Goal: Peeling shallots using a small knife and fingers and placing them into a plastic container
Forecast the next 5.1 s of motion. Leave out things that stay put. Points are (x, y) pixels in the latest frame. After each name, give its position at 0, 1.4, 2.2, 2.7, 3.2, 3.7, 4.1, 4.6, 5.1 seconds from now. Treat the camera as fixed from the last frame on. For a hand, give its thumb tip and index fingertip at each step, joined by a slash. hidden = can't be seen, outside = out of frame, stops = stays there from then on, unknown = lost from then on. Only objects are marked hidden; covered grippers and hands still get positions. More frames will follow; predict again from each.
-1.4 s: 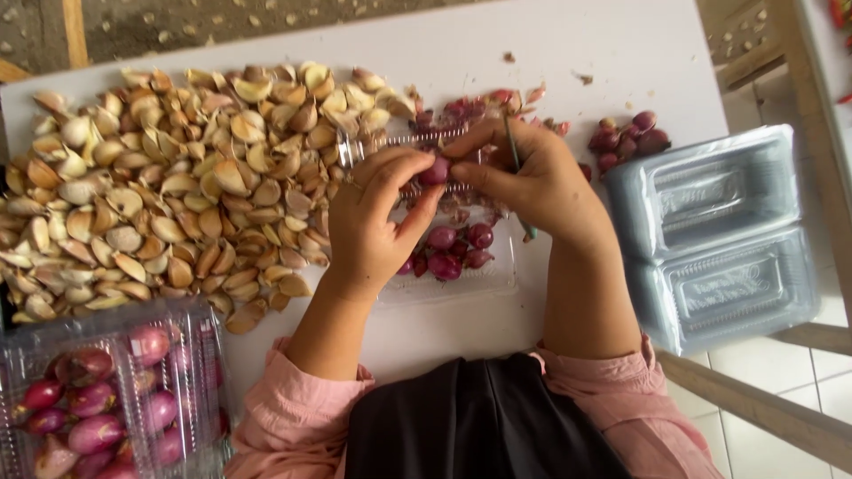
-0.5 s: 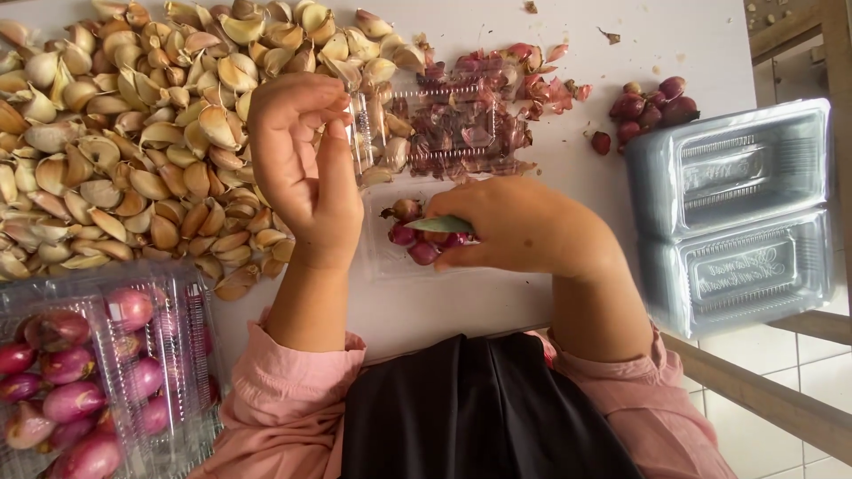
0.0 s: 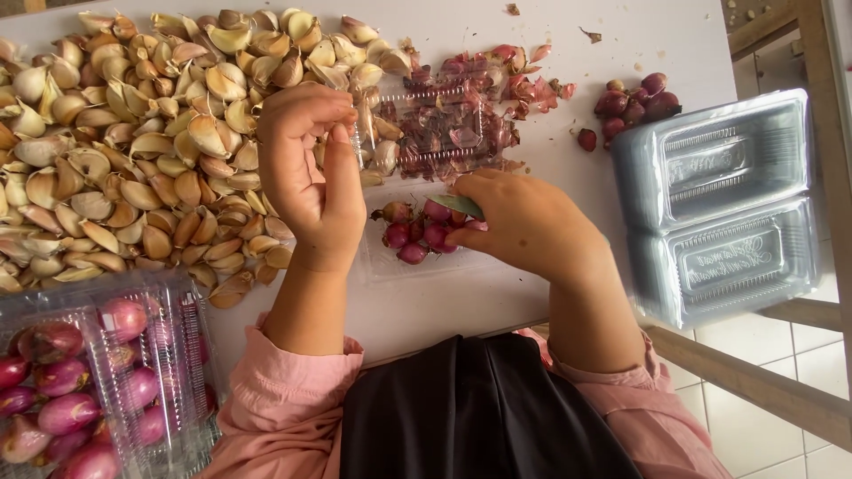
small green-handled knife: (461, 206) (570, 165) (549, 201) (547, 217) (561, 241) (444, 276) outside outside outside
clear clamshell container of peeled shallots: (433, 233) (443, 219) (443, 223) (444, 227) (442, 236) (371, 255) (13, 357) outside outside
left hand: (335, 127)/(346, 112) (275, 114)/(267, 90) (383, 253)/(334, 221) (368, 276)/(344, 235) (351, 328)/(328, 236) outside outside outside outside
right hand: (448, 240)/(466, 213) (546, 98)/(506, 135) (509, 223)/(537, 182) (505, 228)/(503, 165) (509, 242)/(498, 176) (398, 314)/(383, 272) outside outside outside

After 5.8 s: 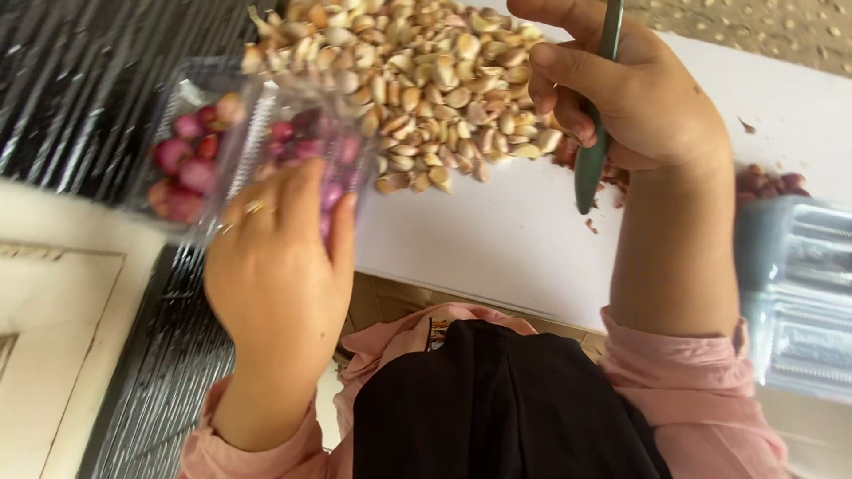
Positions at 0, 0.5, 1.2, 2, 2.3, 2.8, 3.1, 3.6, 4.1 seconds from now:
small green-handled knife: (602, 93) (651, 155) (680, 100) (829, 149) (815, 168) (834, 175) outside (847, 196) (837, 149)
stack of empty clear clamshell containers: (801, 293) (801, 293) (801, 293) (801, 293) (791, 260) (793, 259) (792, 286) (794, 279) (785, 240)
handful of unpeeled shallots: (768, 185) (768, 185) (768, 185) (753, 168) (746, 169) (745, 174) (736, 176) (720, 164) (690, 146)
left hand: (348, 190)/(314, 165) (604, 91)/(610, 79) (596, 92)/(609, 78) (677, 201)/(741, 157) (694, 211)/(761, 158) (703, 224)/(764, 153) (703, 226)/(772, 151) (724, 198)/(740, 175) (702, 161)/(716, 132)
right hand: (544, 53)/(515, 14) (620, 118)/(655, 77) (643, 89)/(695, 54) (836, 198)/(811, 145) (818, 206)/(798, 153) (836, 212)/(834, 153) (844, 235)/(843, 184) (837, 228)/(833, 175) (829, 178)/(827, 133)

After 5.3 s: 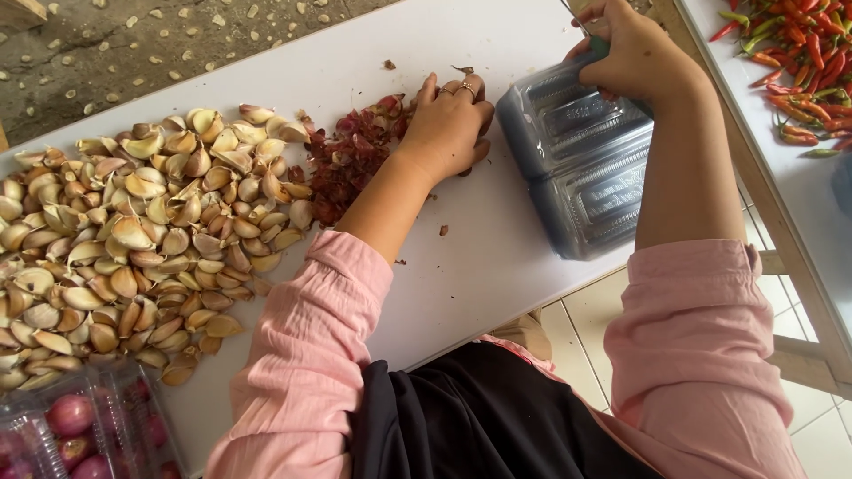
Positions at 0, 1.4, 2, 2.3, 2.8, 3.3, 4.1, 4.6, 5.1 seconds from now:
small green-handled knife: (592, 45) (490, 78) (520, 84) (526, 96) (533, 60) (511, 62) (316, 198) (409, 114) (396, 120)
stack of empty clear clamshell containers: (586, 160) (542, 120) stops
single open clear clamshell container: hidden (548, 115) (542, 125) (537, 123) (516, 120) (402, 75) (218, 208) (199, 211) (199, 211)
handful of unpeeled shallots: (459, 126) (409, 127) stops
left hand: (486, 145)/(477, 133) (402, 107)/(433, 100) (289, 194)/(307, 183) (270, 190)/(285, 180) (163, 190)/(167, 174) (92, 201)/(93, 189) outside (331, 216)/(338, 214) (372, 241)/(339, 210)
right hand: (594, 77)/(581, 29) (465, 122)/(489, 60) (481, 130)/(514, 51) (482, 133)/(509, 65) (537, 96)/(552, 32) (474, 79)/outside (338, 191)/(287, 164) (412, 136)/(413, 64) (443, 153)/(408, 76)

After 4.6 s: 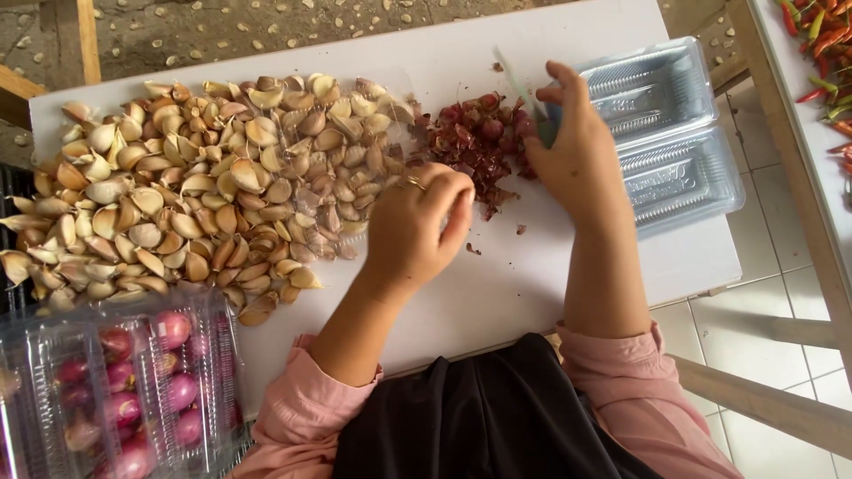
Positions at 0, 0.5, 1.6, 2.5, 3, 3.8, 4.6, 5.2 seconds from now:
small green-handled knife: (535, 113) (512, 119) (518, 179) (491, 201) (485, 196) (486, 192) (497, 216) (521, 218)
round red-purple shallot: hidden hidden (466, 177) (447, 166) (442, 164) (445, 169) (451, 171) (451, 167)
left hand: (461, 190)/(467, 190) (461, 227)/(440, 191) (471, 196)/(452, 136) (459, 185)/(449, 141) (456, 184)/(440, 136) (460, 186)/(450, 143) (460, 189)/(457, 153) (454, 186)/(435, 159)
right hand: (532, 134)/(552, 68) (549, 156)/(535, 80) (522, 175)/(496, 129) (496, 204)/(468, 161) (491, 199)/(457, 158) (487, 204)/(462, 159) (490, 211)/(464, 168) (513, 187)/(488, 137)

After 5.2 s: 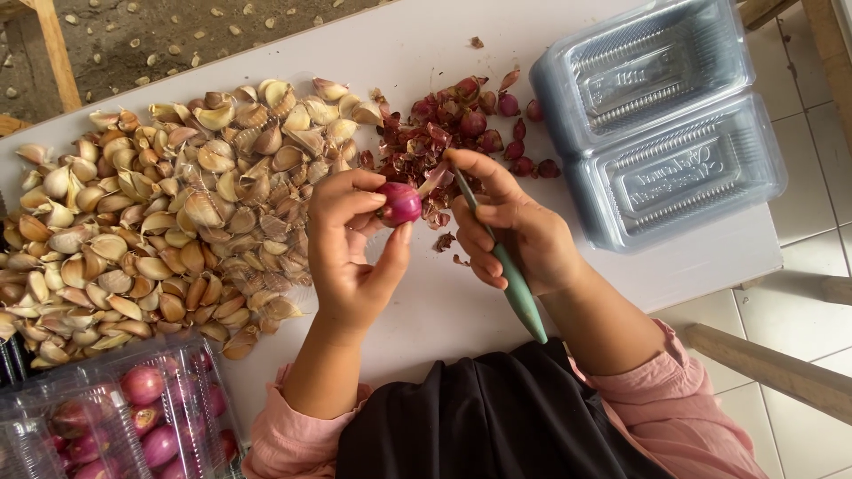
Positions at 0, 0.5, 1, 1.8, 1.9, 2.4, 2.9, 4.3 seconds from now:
small green-handled knife: (495, 246) (493, 248) (488, 238) (473, 256) (480, 252) (482, 264) (486, 272) (500, 231)
round red-purple shallot: (399, 204) (397, 192) (396, 186) (403, 189) (400, 185) (407, 197) (394, 191) (317, 202)
left hand: (405, 226)/(378, 198) (404, 211)/(380, 182) (402, 208)/(378, 172) (404, 204)/(389, 169) (396, 204)/(383, 168) (423, 215)/(397, 179) (381, 203)/(375, 169) (326, 221)/(306, 172)
right hand: (483, 210)/(450, 151) (471, 204)/(443, 154) (467, 196)/(444, 138) (457, 226)/(429, 174) (461, 218)/(433, 166) (461, 232)/(428, 179) (463, 246)/(421, 170) (483, 174)/(446, 157)

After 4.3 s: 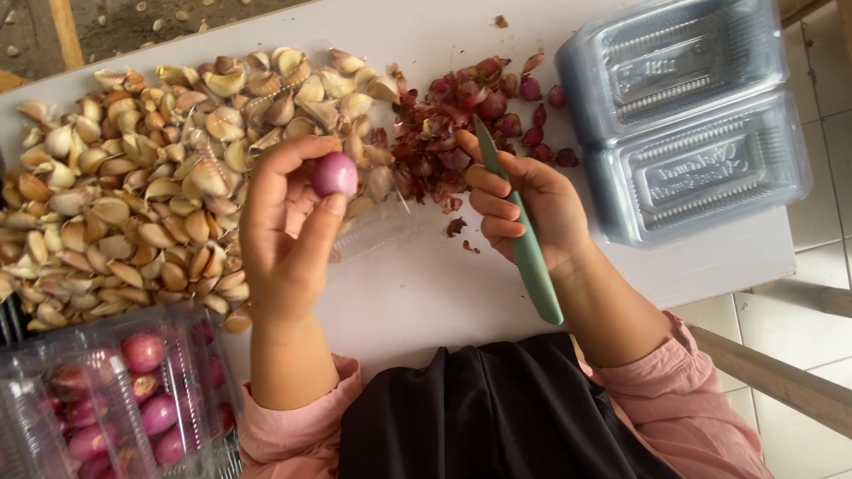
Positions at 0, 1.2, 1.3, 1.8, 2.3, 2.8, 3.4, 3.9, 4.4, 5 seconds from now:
small green-handled knife: (516, 220) (587, 184) (547, 119) (517, 93) (521, 204) (490, 234) (479, 247) (478, 236) (474, 243) (483, 251)
round red-purple shallot: (334, 176) hidden hidden hidden hidden hidden hidden hidden hidden (360, 239)
small reddish shallot: hidden hidden hidden hidden (455, 196) (422, 186) (413, 183) (410, 187) stops
left hand: (343, 196)/(324, 144) (446, 223)/(446, 207) (470, 236)/(478, 220) (461, 224)/(471, 216) (469, 216)/(454, 168) (427, 213)/(408, 172) (418, 203)/(401, 171) (418, 203)/(391, 173) (425, 202)/(388, 187) (423, 203)/(383, 191)
right hand: (504, 159)/(466, 139) (533, 164)/(567, 67) (518, 174)/(553, 76) (516, 143)/(534, 56) (471, 189)/(478, 111) (491, 224)/(443, 144) (459, 225)/(430, 164) (465, 219)/(438, 174) (461, 224)/(429, 180) (461, 220)/(429, 175)

